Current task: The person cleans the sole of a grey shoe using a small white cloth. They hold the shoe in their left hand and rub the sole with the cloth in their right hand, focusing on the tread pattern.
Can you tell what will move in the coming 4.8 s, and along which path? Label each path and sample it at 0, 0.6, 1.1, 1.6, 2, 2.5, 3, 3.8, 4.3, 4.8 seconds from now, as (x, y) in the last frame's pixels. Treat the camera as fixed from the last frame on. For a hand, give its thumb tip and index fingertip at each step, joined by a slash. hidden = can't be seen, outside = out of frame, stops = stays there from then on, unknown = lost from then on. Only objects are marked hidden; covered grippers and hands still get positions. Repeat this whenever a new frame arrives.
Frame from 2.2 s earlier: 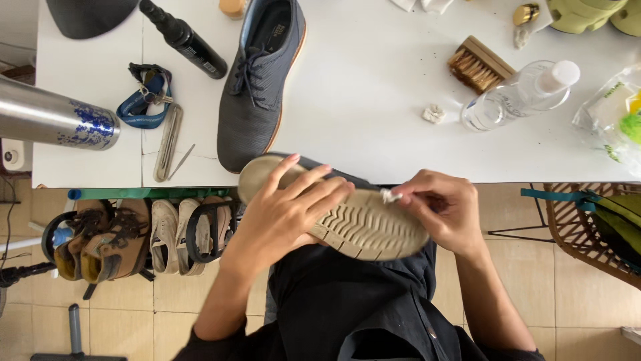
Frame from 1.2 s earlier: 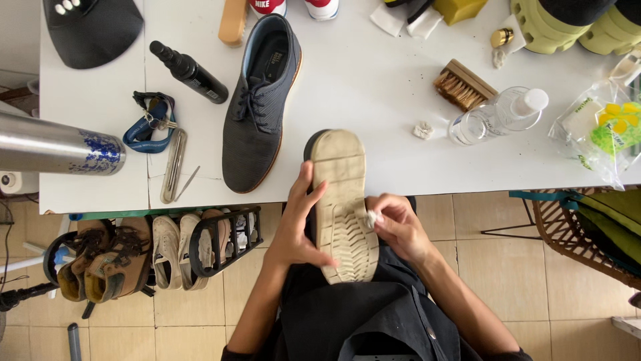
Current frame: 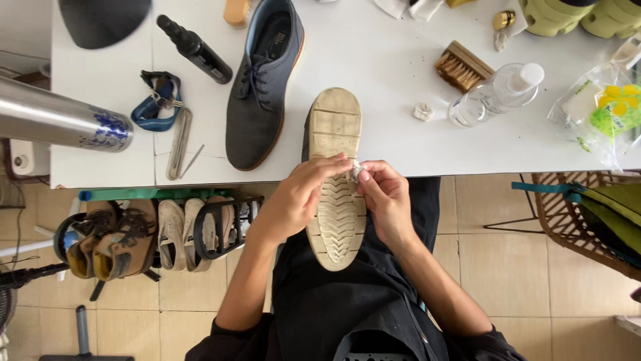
grey shoe with beige sole: (334, 180) (327, 181) (327, 181) (327, 181) (327, 181) (327, 181) (329, 178) (340, 156) (344, 153) (346, 149)
small white cloth wad: (355, 170) (353, 162) (337, 157) (333, 154) (328, 149) (326, 155) (335, 172) (341, 158) (325, 162) (329, 167)
left hand: (318, 180)/(349, 170) (354, 164)/(354, 148) (329, 151)/(331, 156) (327, 154)/(326, 151) (323, 151)/(325, 148) (327, 160)/(323, 159) (332, 178)/(323, 160) (334, 197)/(316, 149) (338, 194)/(319, 143) (334, 186)/(315, 137)
right hand: (363, 173)/(360, 169) (353, 175)/(356, 167) (341, 168)/(342, 165) (342, 161)/(340, 149) (342, 158)/(336, 153) (321, 171)/(327, 145) (338, 172)/(331, 172) (341, 160)/(339, 150) (344, 162)/(330, 164) (355, 172)/(337, 171)

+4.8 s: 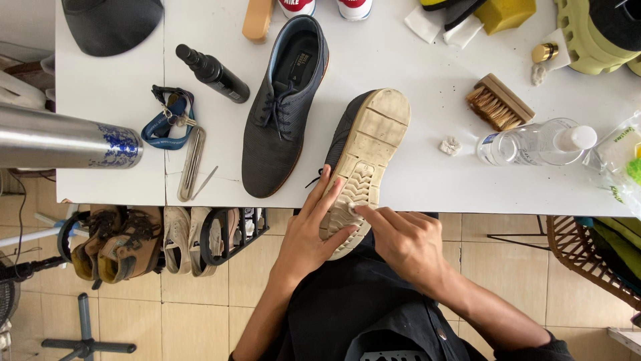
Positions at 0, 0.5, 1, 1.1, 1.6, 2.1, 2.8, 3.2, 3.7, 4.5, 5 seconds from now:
small white cloth wad: (353, 209) (346, 207) (339, 199) (338, 197) (361, 191) (351, 204) (358, 202) (358, 203) (369, 204) (386, 199) (372, 207)
left hand: (358, 229)/(341, 179) (358, 226)/(337, 178) (360, 226)/(339, 177) (358, 224)/(337, 175) (355, 224)/(332, 178) (355, 222)/(338, 178) (358, 221)/(346, 177) (358, 224)/(345, 177) (361, 222)/(350, 178) (364, 227)/(357, 181) (366, 222)/(362, 180)
right hand: (381, 216)/(361, 213) (372, 218)/(354, 212) (356, 199)/(342, 200) (362, 208)/(344, 202) (374, 193)/(366, 195) (381, 211)/(357, 205) (382, 210)/(364, 209) (384, 200)/(368, 202) (395, 208)/(381, 208) (405, 199)/(389, 198) (401, 222)/(378, 212)

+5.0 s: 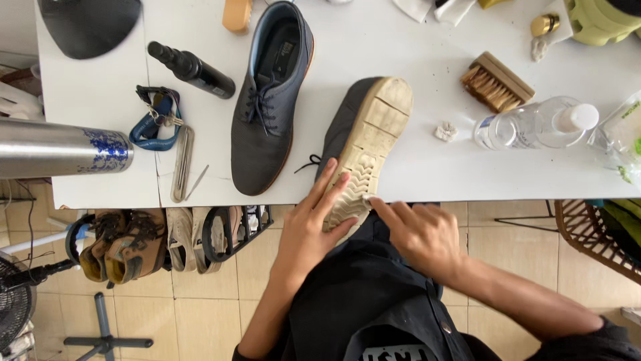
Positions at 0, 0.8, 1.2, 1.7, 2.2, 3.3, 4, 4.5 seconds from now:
small white cloth wad: (367, 201) (367, 199) (372, 198) (380, 194) (376, 195) (389, 199) (376, 200) (371, 200)
right hand: (397, 215)/(373, 205) (397, 215)/(376, 203) (390, 200)/(379, 202) (397, 193)/(389, 195) (384, 196)/(377, 190) (404, 205)/(401, 203) (409, 216)/(381, 201) (381, 195)/(375, 206)

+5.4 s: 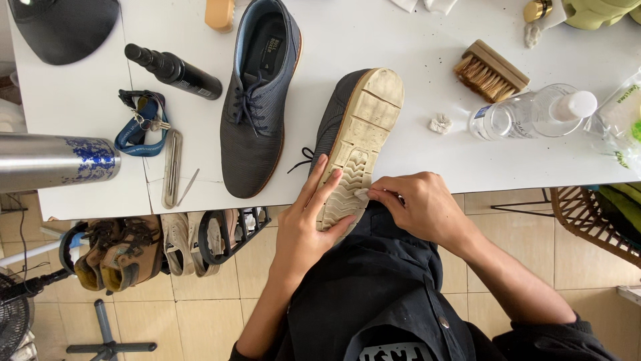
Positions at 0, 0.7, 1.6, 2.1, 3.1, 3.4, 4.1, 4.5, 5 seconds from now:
small white cloth wad: (363, 194) (346, 195) (361, 201) (349, 190) (343, 186) (334, 185) (359, 205) (357, 212) (358, 213)
left hand: (358, 215)/(343, 171) (356, 216)/(335, 170) (361, 222)/(349, 181) (346, 201)/(323, 177) (350, 200)/(318, 175) (350, 205)/(327, 179) (356, 219)/(339, 215) (351, 209)/(354, 204) (362, 228)/(359, 199)
right hand: (374, 191)/(373, 196) (356, 193)/(355, 200) (368, 200)/(357, 199) (363, 190)/(355, 185) (357, 187)/(346, 187) (350, 189)/(341, 188) (373, 202)/(366, 199) (368, 208)/(359, 206) (368, 206)/(367, 207)

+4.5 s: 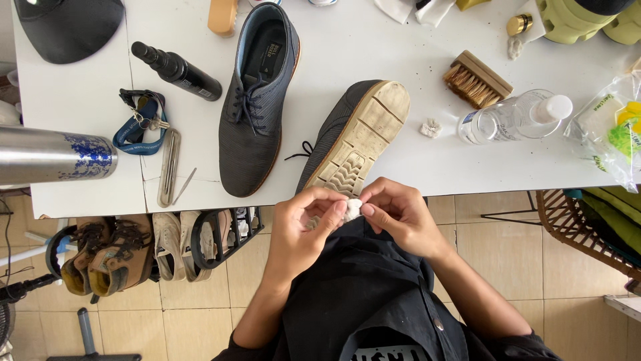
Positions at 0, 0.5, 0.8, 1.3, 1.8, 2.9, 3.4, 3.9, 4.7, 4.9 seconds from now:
small white cloth wad: (352, 209) (353, 209) (356, 207) (351, 210) (351, 210) (345, 185) (328, 182) (329, 180) (328, 181) (334, 175)
left hand: (346, 204)/(348, 200) (356, 223)/(354, 196) (357, 220)/(352, 204) (350, 217)/(348, 206) (343, 217)/(349, 204) (323, 203)/(323, 188) (332, 206)/(308, 187) (338, 206)/(310, 178) (342, 203)/(313, 174) (337, 202)/(306, 170)
right hand: (362, 206)/(354, 204) (362, 204)/(362, 205) (357, 213)/(358, 207) (359, 212)/(353, 208) (365, 203)/(359, 208) (364, 189)/(347, 187) (352, 190)/(332, 186) (357, 190)/(335, 186) (354, 196)/(335, 189) (345, 176)/(337, 172)

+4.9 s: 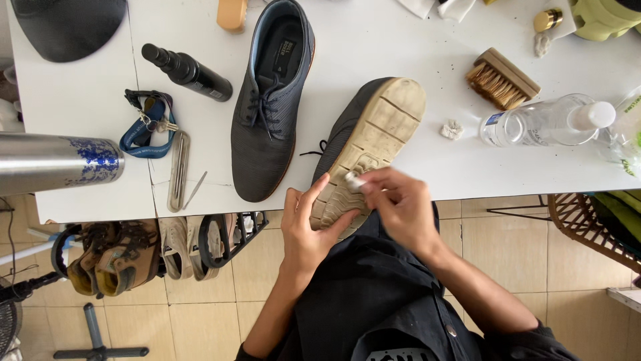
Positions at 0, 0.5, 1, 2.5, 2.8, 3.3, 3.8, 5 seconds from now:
small white cloth wad: (354, 182) (342, 186) (359, 197) (353, 188) (362, 196) (355, 195) (369, 194) (391, 186)
right hand: (364, 183)/(357, 178) (364, 193)/(352, 193) (379, 201)/(370, 198) (370, 192)/(362, 192) (386, 204)/(372, 204) (380, 203)/(364, 202) (383, 195)/(371, 197) (409, 185)/(397, 189)

